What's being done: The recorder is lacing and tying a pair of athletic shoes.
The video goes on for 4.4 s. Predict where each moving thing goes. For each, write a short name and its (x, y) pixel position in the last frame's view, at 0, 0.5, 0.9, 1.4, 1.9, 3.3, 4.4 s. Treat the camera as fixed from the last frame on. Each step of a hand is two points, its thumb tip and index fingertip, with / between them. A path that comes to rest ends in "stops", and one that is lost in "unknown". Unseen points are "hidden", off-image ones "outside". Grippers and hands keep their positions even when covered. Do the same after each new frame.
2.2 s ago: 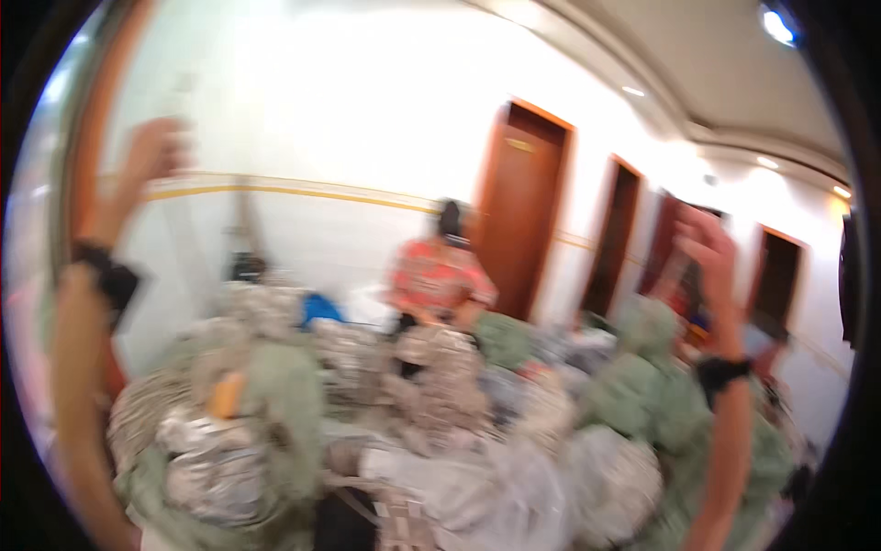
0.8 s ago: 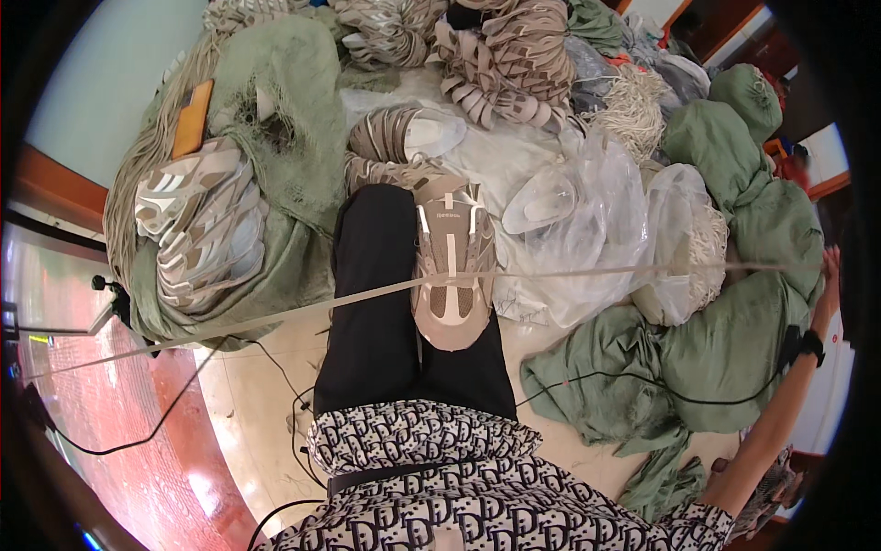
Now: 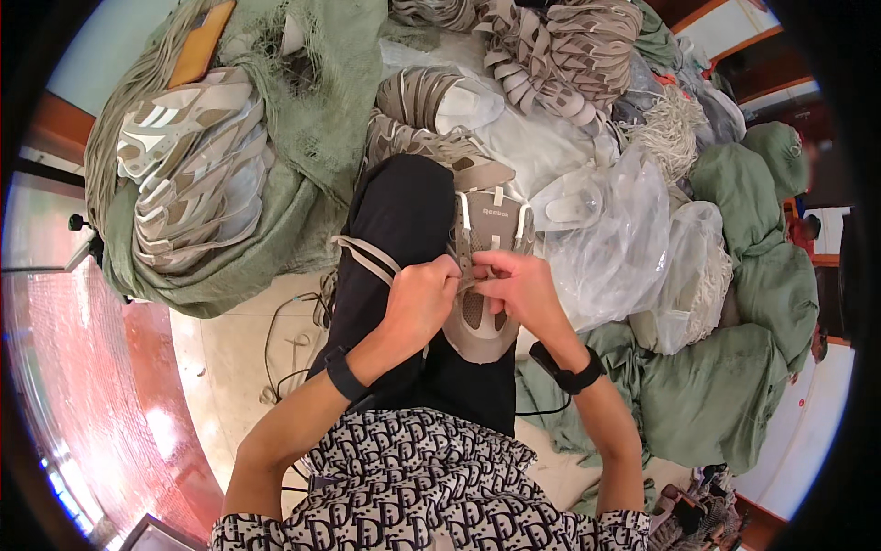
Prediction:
flat taupe shoelace: (454, 280) (460, 283) (456, 282) (466, 278) (465, 275) (456, 277) (489, 285)
left hand: (452, 279)/(451, 276) (449, 286)/(452, 282) (447, 280)/(445, 280) (453, 285)/(458, 277) (443, 285)/(449, 266) (444, 288)/(441, 276) (473, 273)/(475, 271)
right hand: (483, 288)/(476, 264) (474, 290)/(468, 264) (472, 287)/(467, 260) (471, 287)/(462, 267) (480, 271)/(477, 264) (464, 266)/(461, 258) (510, 292)/(503, 280)

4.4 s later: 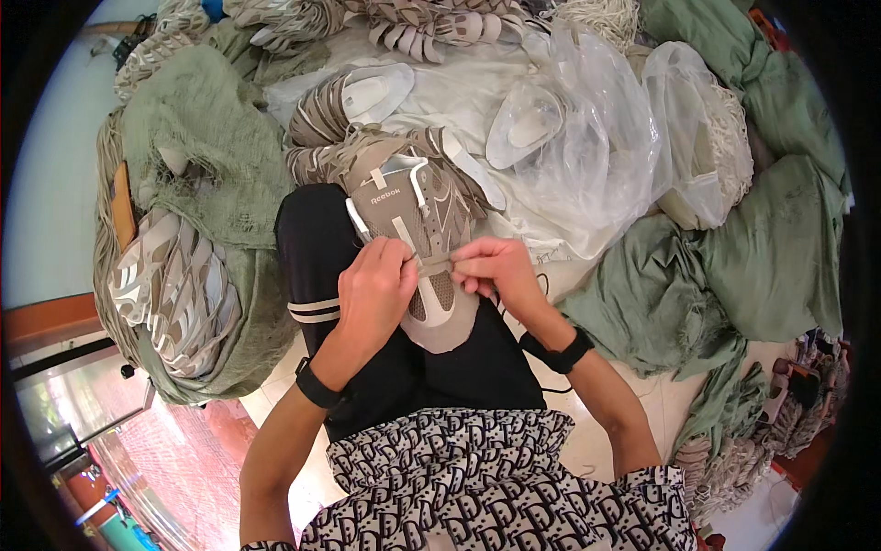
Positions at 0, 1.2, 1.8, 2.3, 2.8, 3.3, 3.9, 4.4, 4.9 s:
flat taupe shoelace: (431, 264) (437, 268) (448, 259) (433, 251) (433, 260) (397, 268) (417, 262) (430, 264) (399, 234)
left hand: (405, 262)/(402, 261) (425, 258)/(423, 256) (436, 254)/(438, 251) (426, 254)/(436, 245) (433, 252)/(431, 249) (393, 241)/(389, 242) (435, 254)/(423, 247) (419, 264)/(414, 255) (392, 230)/(397, 225)
right hand: (460, 259)/(452, 249) (452, 270)/(460, 268) (454, 269)/(459, 262) (457, 254)/(462, 246) (454, 259)/(466, 258) (432, 265)/(440, 255) (440, 258)/(448, 252) (429, 262)/(435, 249) (419, 228)/(414, 222)

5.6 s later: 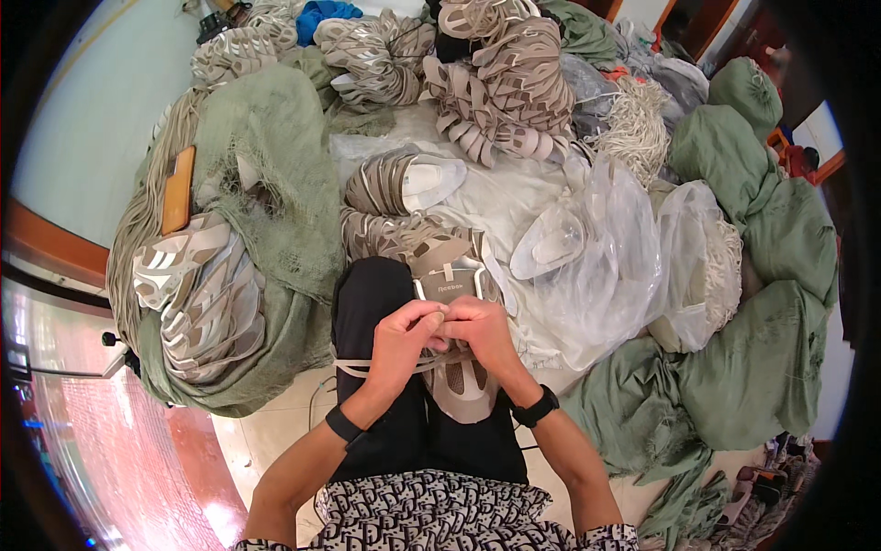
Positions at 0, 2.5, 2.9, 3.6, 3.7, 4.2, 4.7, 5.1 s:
flat taupe shoelace: (438, 350) hidden (488, 325) (446, 326) (444, 322) (442, 325) (433, 317) (455, 310)
left hand: (436, 314)/(445, 309) (330, 292)/(330, 272) (549, 242)/(549, 246) (394, 171)/(404, 188) (387, 172)/(400, 188) (380, 179)/(393, 195) (391, 182)/(401, 199) (448, 161)/(456, 190)

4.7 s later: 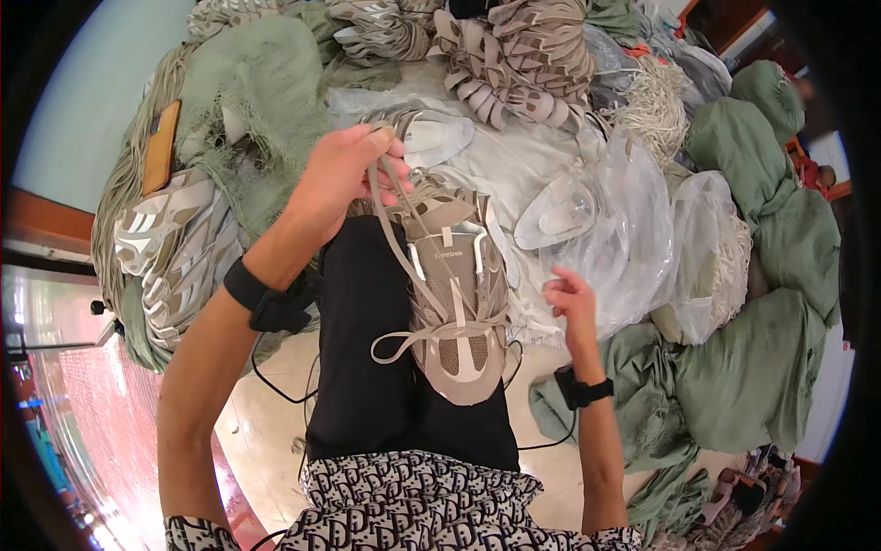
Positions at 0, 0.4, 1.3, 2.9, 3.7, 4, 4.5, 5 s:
flat taupe shoelace: (429, 289) (455, 283) (486, 289) (467, 315) (466, 283) (473, 295) stops
left hand: (388, 131)/(400, 152) (458, 107)/(465, 143) (470, 335)/(475, 327) (510, 399)/(517, 378) (424, 356)/(430, 330) (411, 338)/(410, 313) (410, 331)/(405, 306) (399, 330)/(411, 315)
right hand: (545, 289)/(547, 264) (458, 246)/(438, 241) (472, 251)/(471, 262) (467, 243)/(470, 255) (510, 125)/(497, 139) (520, 152)/(509, 165) (513, 172)/(503, 185) (518, 167)/(505, 180)

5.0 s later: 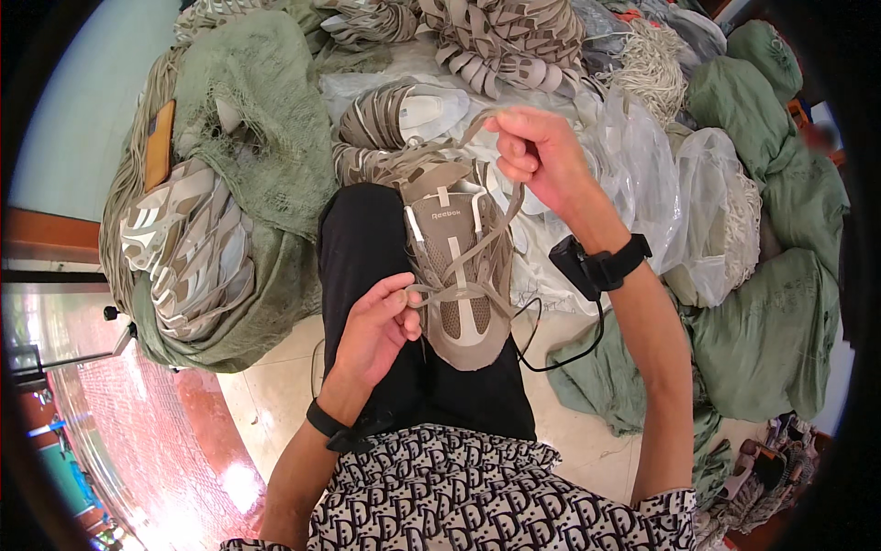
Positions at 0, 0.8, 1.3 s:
flat taupe shoelace: (469, 255) (458, 205) (481, 219)
left hand: (400, 292)/(412, 277) (473, 380)/(482, 348) (467, 362)/(481, 345)
right hand: (501, 115)/(491, 130) outside outside

